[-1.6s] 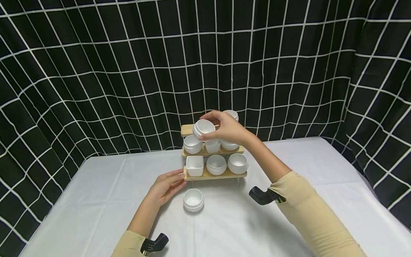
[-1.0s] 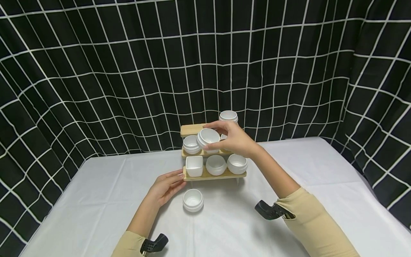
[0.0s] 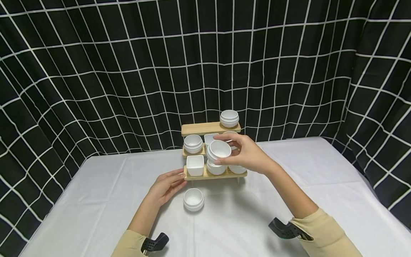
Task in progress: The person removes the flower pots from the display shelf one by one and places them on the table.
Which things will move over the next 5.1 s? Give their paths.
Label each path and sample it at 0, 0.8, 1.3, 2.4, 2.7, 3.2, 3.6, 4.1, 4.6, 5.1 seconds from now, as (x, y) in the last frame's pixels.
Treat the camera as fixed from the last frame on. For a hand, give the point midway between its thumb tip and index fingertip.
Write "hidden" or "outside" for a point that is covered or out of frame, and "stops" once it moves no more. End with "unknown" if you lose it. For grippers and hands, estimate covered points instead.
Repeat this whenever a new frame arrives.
round white flower pot: (219, 152) (222, 162) (223, 168) (223, 179) (221, 182) (220, 185) (219, 190) (219, 193) (220, 197) (220, 199)
right hand: (223, 149) (227, 158) (228, 165) (228, 174) (227, 176) (225, 180) (224, 185) (224, 188) (225, 190) (226, 193)

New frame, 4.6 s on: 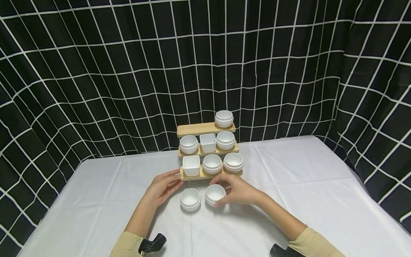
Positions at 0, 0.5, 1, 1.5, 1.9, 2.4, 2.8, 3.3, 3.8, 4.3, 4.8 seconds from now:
right hand: (221, 189) (222, 192) (222, 192) (222, 190) (224, 188) (225, 185) (227, 180) (229, 173) (231, 163) (233, 148) (234, 132)

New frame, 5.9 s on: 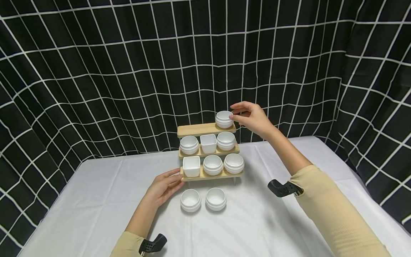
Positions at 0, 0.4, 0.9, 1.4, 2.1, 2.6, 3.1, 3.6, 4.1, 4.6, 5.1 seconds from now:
round white flower pot: (224, 119) (224, 119) (224, 119) (224, 119) (224, 119) (226, 118) (230, 115) (230, 115) (231, 121) (234, 128) (235, 138)
right hand: (238, 114) (237, 112) (235, 113) (232, 116) (231, 118) (232, 116) (235, 114) (235, 115) (237, 119) (239, 126) (241, 136)

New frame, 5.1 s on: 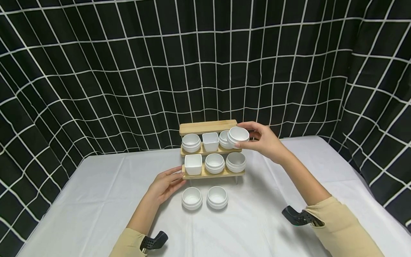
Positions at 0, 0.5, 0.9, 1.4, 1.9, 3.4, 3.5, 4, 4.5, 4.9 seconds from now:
round white flower pot: (238, 137) (240, 144) (242, 151) (244, 161) (245, 168) (244, 187) (244, 188) (243, 193) stops
right hand: (243, 135) (245, 142) (246, 148) (248, 156) (249, 163) (248, 180) (247, 181) (247, 186) (247, 189) (247, 190)

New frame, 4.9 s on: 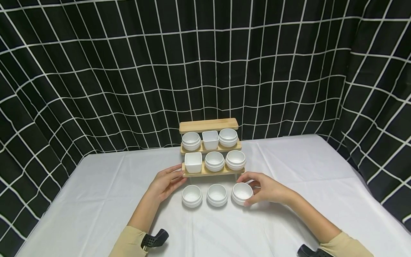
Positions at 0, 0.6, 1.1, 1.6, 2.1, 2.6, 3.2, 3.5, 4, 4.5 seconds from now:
right hand: (247, 188) (246, 186) (247, 182) (248, 179) (248, 174) (246, 169) (240, 162) (236, 157) (231, 151) (228, 141)

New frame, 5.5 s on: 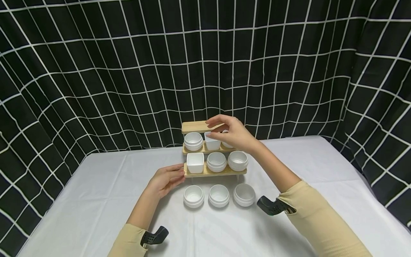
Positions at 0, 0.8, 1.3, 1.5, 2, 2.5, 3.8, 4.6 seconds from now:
right hand: (216, 130) (208, 127) (203, 127) (200, 128) (195, 130) (197, 135) (193, 141) (192, 140)

